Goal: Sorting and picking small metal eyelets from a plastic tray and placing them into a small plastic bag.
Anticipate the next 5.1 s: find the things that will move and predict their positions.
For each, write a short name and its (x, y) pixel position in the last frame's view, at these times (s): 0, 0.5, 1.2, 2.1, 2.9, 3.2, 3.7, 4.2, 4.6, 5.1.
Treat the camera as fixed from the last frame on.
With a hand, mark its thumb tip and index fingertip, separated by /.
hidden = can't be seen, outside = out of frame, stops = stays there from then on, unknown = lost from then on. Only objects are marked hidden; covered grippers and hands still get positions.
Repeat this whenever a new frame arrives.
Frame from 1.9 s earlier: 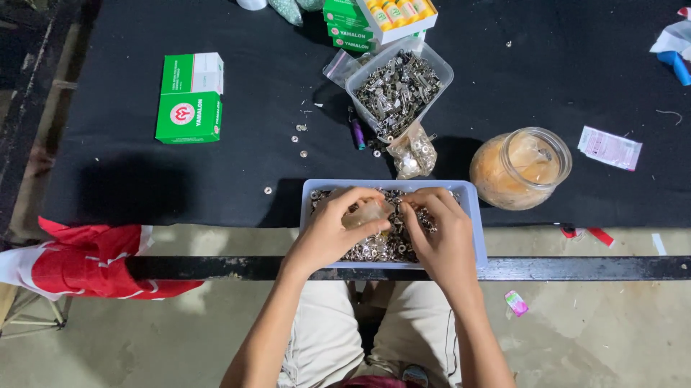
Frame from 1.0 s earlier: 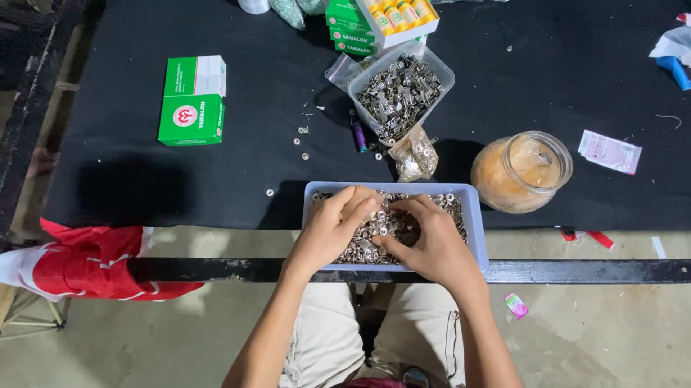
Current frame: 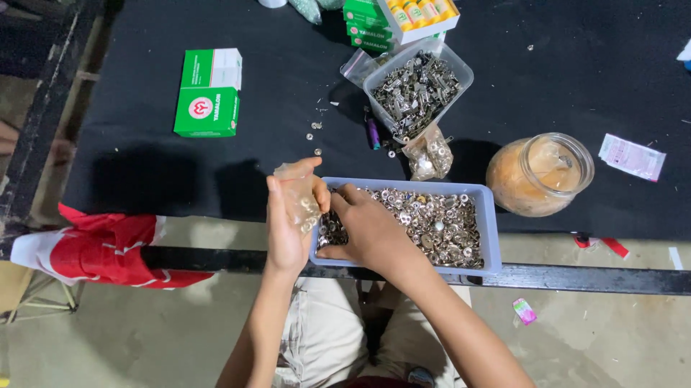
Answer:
small clear plastic bag: (299, 197) (314, 201) (384, 202) (382, 202) (382, 206) (383, 212) (388, 220) (384, 211) stops
left hand: (267, 178)/(318, 161) (289, 182)/(334, 170) (393, 202)/(398, 201) (392, 197)/(396, 191) (397, 211)/(400, 190) (403, 224)/(402, 190) (408, 242)/(408, 201) (401, 221)/(403, 191) stops
right hand: (325, 257)/(329, 206) (333, 237)/(329, 226) (409, 224)/(408, 198) (433, 232)/(420, 182) (419, 230)/(417, 221) (417, 229)/(413, 216) (419, 214)/(412, 208) (414, 226)/(412, 209) (421, 227)/(416, 213) (419, 224)/(415, 215)

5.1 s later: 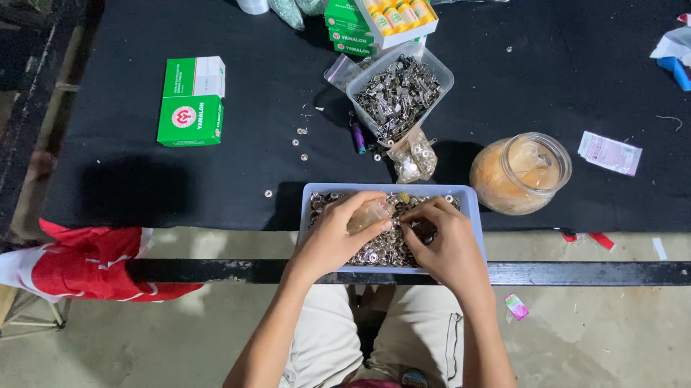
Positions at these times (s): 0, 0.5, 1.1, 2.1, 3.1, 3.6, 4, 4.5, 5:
small metal eyelet: hidden hidden hidden hidden hidden hidden (391, 232) (405, 220) hidden
left hand: (386, 225)/(389, 194) (399, 247)/(394, 202) (383, 239)/(392, 205) (394, 247)/(393, 202) (372, 241)/(386, 190) (377, 232)/(390, 199) (381, 233)/(393, 199) (394, 240)/(394, 198) (393, 246)/(392, 205)
right hand: (405, 226)/(401, 217) (397, 232)/(395, 226) (393, 239)/(390, 224) (404, 222)/(401, 218) (398, 236)/(392, 227) (400, 231)/(389, 220) (393, 238)/(388, 230) (404, 225)/(405, 218) (401, 228)/(386, 222)

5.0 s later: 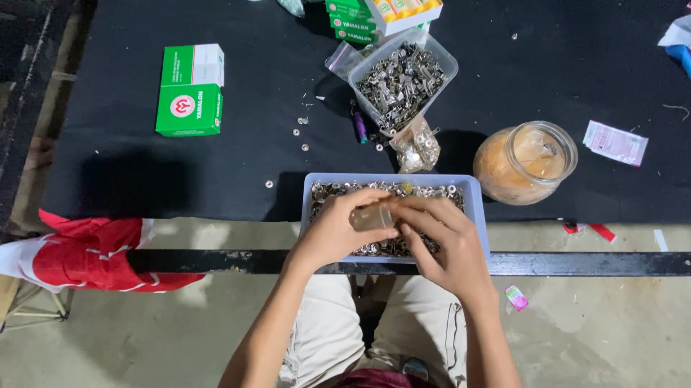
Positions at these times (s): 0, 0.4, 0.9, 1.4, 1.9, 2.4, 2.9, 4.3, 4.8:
small clear plastic bag: (371, 217) (356, 198) (360, 202) (366, 210) (365, 210) (353, 200) (366, 211) stops
left hand: (395, 237)/(394, 196) (375, 191)/(375, 184) (376, 194)/(381, 187) (385, 222)/(387, 196) (384, 224)/(386, 202) (365, 195)/(372, 185) (379, 218)/(385, 204) (382, 219)/(391, 208) (384, 226)/(392, 212)
right hand: (403, 219)/(388, 212) (391, 236)/(381, 222) (394, 224)/(389, 223) (440, 215)/(411, 209) (409, 217)/(412, 204) (413, 215)/(408, 202) (400, 221)/(399, 211) (405, 222)/(399, 219) (398, 230)/(396, 218)

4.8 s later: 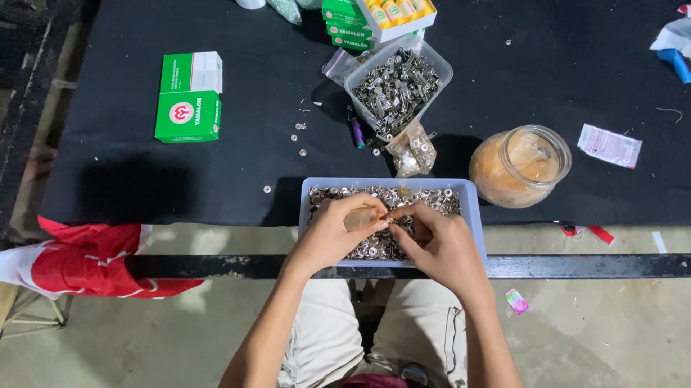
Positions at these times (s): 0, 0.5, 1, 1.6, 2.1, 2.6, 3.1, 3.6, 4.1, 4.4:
small clear plastic bag: (362, 218) (360, 215) (361, 209) (357, 205) (359, 210) (369, 222) (369, 213) (369, 214) (368, 210) (346, 189)
left hand: (382, 228)/(389, 215) (379, 220)/(389, 204) (384, 213)/(383, 186) (371, 206)/(378, 191) (376, 214)/(376, 191) (384, 237)/(389, 210) (385, 236)/(383, 187) (385, 231)/(385, 188) (386, 229)/(376, 184) (370, 196)/(355, 166)
right hand: (395, 233)/(393, 220) (395, 232)/(394, 220) (425, 215)/(413, 227) (440, 212)/(410, 214) (408, 224)/(401, 215) (397, 230)/(393, 223) (437, 214)/(432, 184) (426, 207)/(407, 190) (394, 218)/(383, 174) (418, 220)/(426, 198)

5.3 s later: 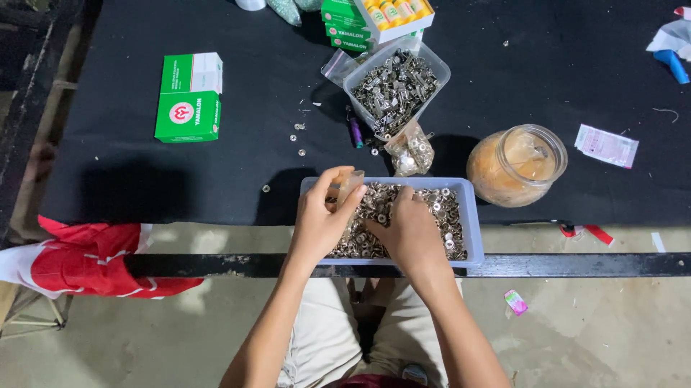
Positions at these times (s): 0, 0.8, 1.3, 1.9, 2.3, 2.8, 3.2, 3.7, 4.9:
small clear plastic bag: (345, 189) (347, 191) (353, 196) (359, 203) (359, 208) (357, 208) stops
left hand: (365, 187)/(351, 169) (365, 187)/(353, 170) (371, 197)/(364, 183) (377, 206)/(374, 174) (380, 215)/(381, 176) (379, 224)/(373, 177) (381, 223)/(378, 183) (387, 228)/(389, 200) (374, 216)/(378, 187)
right hand: (365, 224)/(406, 207) (410, 215)/(396, 199) (381, 227)/(375, 213) (391, 214)/(385, 202) (390, 213)/(384, 202) (386, 216)/(379, 205) (399, 209)/(389, 205) (389, 213)/(380, 209) (384, 229)/(379, 220)

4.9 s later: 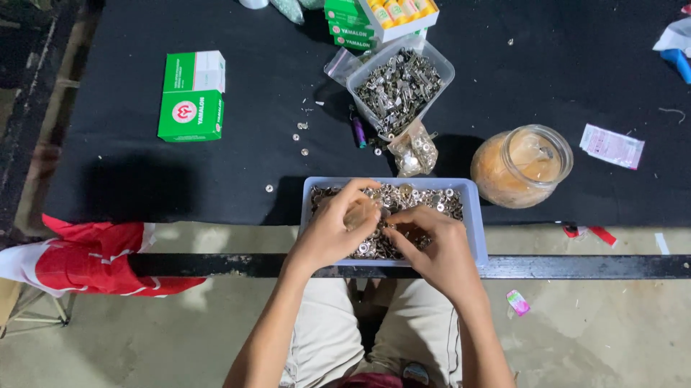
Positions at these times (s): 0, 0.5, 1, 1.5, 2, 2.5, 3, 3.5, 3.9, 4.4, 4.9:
small metal eyelet: hidden hidden hidden hidden hidden hidden hidden (395, 219) (401, 211) (378, 224) hidden
left hand: (379, 217)/(383, 187) (371, 240)/(388, 187) (377, 216)/(384, 181) (377, 220)/(384, 181) (382, 223)/(388, 191) (382, 223)/(387, 192) (380, 222)/(385, 194) (380, 223)/(384, 191) (387, 226)/(395, 210) (381, 230)/(388, 209) (384, 219)/(389, 191)
right hand: (389, 229)/(384, 220) (400, 220)/(394, 214) (415, 221)/(386, 214) (388, 232)/(381, 217) (388, 229)/(390, 218) (388, 232)/(390, 221) (390, 233)/(388, 219) (400, 225)/(391, 216) (409, 217)/(402, 207) (381, 233)/(376, 221) (425, 228)/(402, 192)

